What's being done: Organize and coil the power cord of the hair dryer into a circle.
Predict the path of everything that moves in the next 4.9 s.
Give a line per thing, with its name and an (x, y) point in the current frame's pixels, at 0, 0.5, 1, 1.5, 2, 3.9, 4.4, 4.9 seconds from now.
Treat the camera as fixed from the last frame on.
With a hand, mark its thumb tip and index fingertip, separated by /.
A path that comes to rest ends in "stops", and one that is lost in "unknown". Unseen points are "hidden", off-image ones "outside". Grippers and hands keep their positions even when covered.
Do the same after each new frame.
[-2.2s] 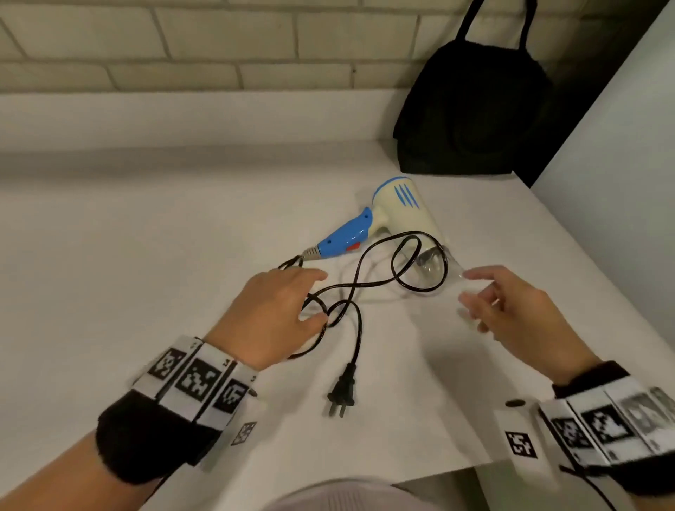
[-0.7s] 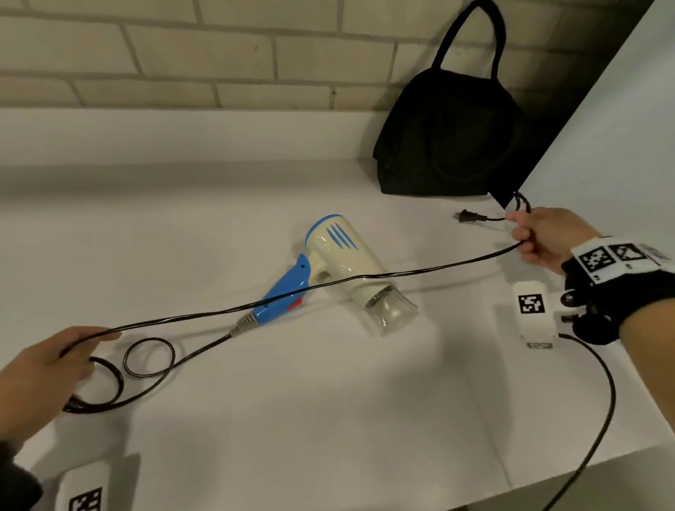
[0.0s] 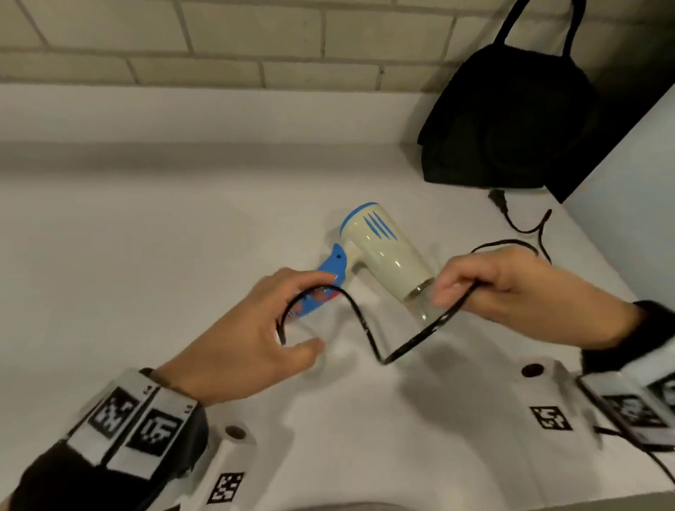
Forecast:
cream and blue hair dryer: (380, 247) (380, 247) (379, 241) (367, 255) (311, 238) (275, 231) stops
black power cord with plug: (382, 358) (429, 262) (399, 301) (405, 288) (352, 279) (366, 256) hidden hidden
left hand: (327, 347)/(349, 278) (273, 285)/(286, 303) (400, 328)/(402, 341) (353, 351)/(374, 354) (346, 390)/(379, 372) (167, 264)/(145, 310) unknown
right hand: (423, 314)/(428, 313) (626, 287)/(610, 293) (377, 328)/(365, 265) (406, 321)/(426, 256) (356, 268)/(366, 230) (617, 258)/(584, 244) unknown

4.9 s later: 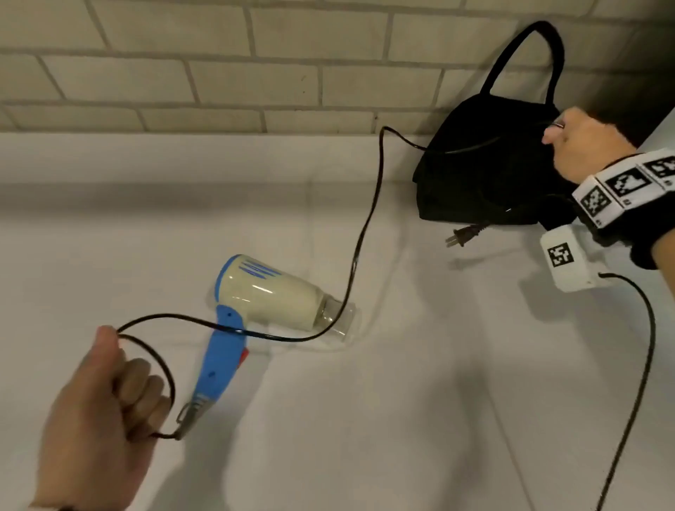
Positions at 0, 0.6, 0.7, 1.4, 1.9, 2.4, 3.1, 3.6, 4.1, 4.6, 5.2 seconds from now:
black power cord with plug: hidden (352, 360) (347, 346) (341, 370) (348, 343) (344, 359) (339, 357) (298, 301) (331, 294) (349, 332) (343, 391)

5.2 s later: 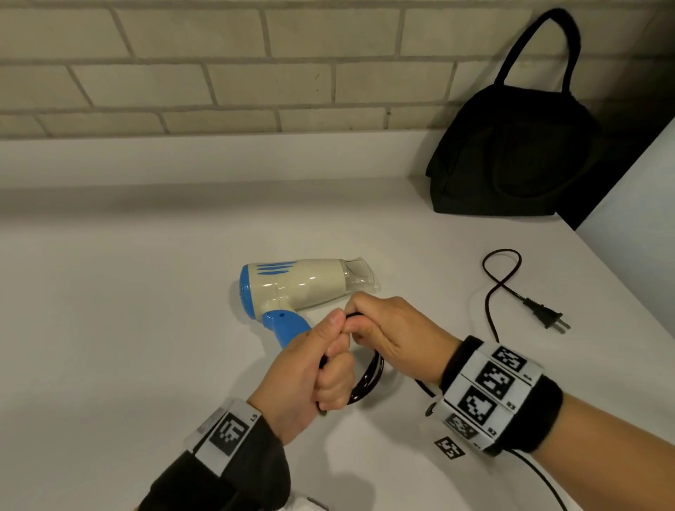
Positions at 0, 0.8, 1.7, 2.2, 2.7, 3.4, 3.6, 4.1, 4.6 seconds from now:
black power cord with plug: (367, 374) (359, 284) (368, 348) (355, 360) (359, 338) (368, 287) (387, 311) (362, 362) (364, 357)
left hand: (339, 308)/(328, 361) (360, 290)/(364, 336) (333, 282)/(330, 338) (330, 309)/(332, 351) (324, 293)/(336, 323) (387, 294)/(385, 319) (416, 320)/(392, 346) (357, 335)/(309, 371) (339, 303)/(318, 348)
right hand: (343, 313)/(340, 322) (354, 369)/(355, 375) (372, 299)/(348, 302) (383, 346)/(374, 346) (387, 340)/(375, 332) (434, 357)/(422, 382) (417, 377)/(430, 392) (469, 281)/(448, 288) (397, 323)/(387, 302)

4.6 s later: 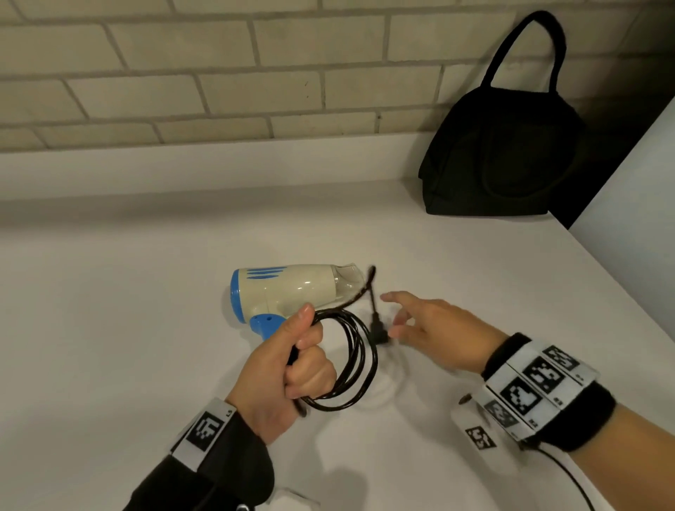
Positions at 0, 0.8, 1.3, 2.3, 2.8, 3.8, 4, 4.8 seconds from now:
black power cord with plug: (346, 358) (340, 346) (342, 352) (352, 392) (361, 388) (348, 368) (334, 355) (330, 346)
left hand: (319, 304)/(302, 350) (307, 293)/(308, 341) (304, 297)/(309, 346) (371, 307)/(360, 347) (370, 335)/(378, 358) (342, 314)/(347, 340) (326, 301)/(333, 333) (348, 307)/(332, 336)
right hand: (387, 325)/(378, 304) (332, 351)/(332, 337) (337, 350)/(343, 352) (355, 292)/(347, 332) (337, 336)/(330, 346) (346, 332)/(340, 343) (364, 362)/(341, 343) (347, 351)/(333, 350)

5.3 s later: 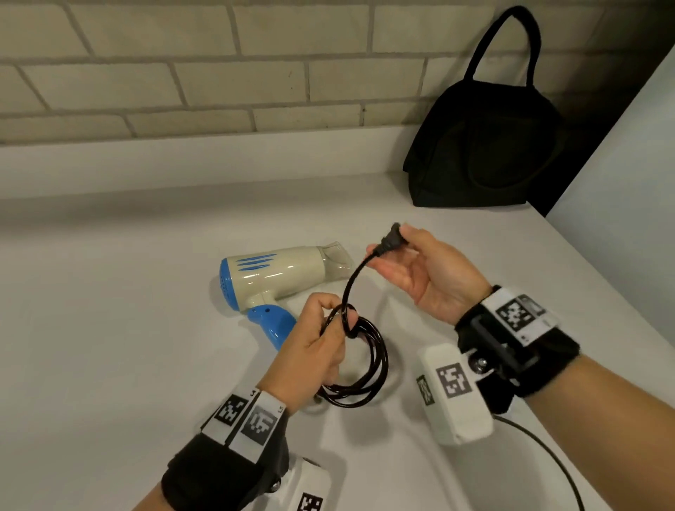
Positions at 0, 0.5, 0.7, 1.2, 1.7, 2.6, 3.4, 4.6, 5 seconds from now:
black power cord with plug: (356, 360) (355, 355) (352, 349) (348, 343) (349, 346) (347, 340) (357, 341) (371, 367) (378, 363)
left hand: (347, 309)/(348, 319) (344, 301)/(355, 317) (341, 295)/(340, 317) (336, 292)/(336, 314) (338, 296)/(338, 312) (333, 309)/(342, 275) (359, 299)/(354, 275) (360, 308)/(375, 314) (391, 348)/(375, 320)
right hand: (400, 225)/(387, 236) (352, 312)/(348, 321) (343, 323)/(329, 288) (342, 317)/(338, 312) (345, 319)/(342, 310) (331, 351)/(333, 319) (372, 321)/(354, 308) (403, 209)/(384, 236) (347, 294)/(340, 308)

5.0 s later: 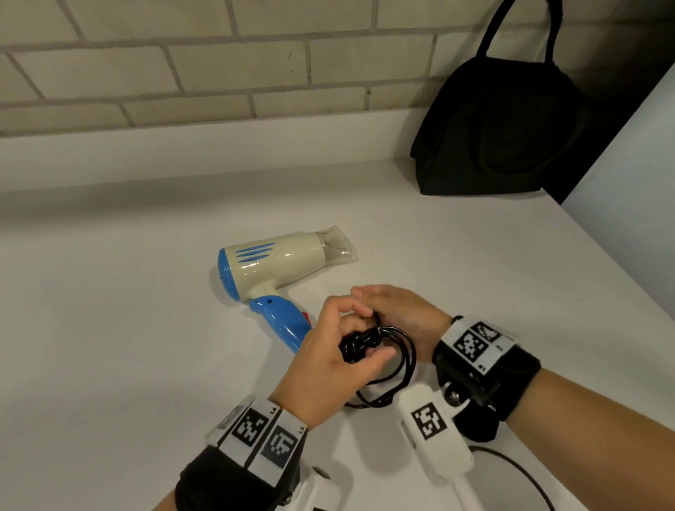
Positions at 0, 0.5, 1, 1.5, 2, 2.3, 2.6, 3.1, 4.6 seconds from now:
black power cord with plug: (380, 360) (336, 336) (346, 336) (349, 334) (351, 349) (357, 347) (348, 361) (372, 358) (342, 338)
left hand: (394, 346)/(375, 318) (332, 305)/(312, 291) (342, 313)/(323, 302) (345, 307)/(332, 271) (346, 310)/(343, 345) (355, 308)/(354, 299) (329, 294)/(329, 324) (374, 329)/(362, 323) (335, 313)/(324, 295)
right hand: (349, 289)/(341, 302) (352, 294)/(309, 334) (347, 339)/(338, 344) (353, 341)/(344, 338) (352, 348)/(347, 315) (355, 337)/(353, 330) (339, 368)/(344, 359) (348, 280)/(352, 291) (336, 333)/(344, 333)

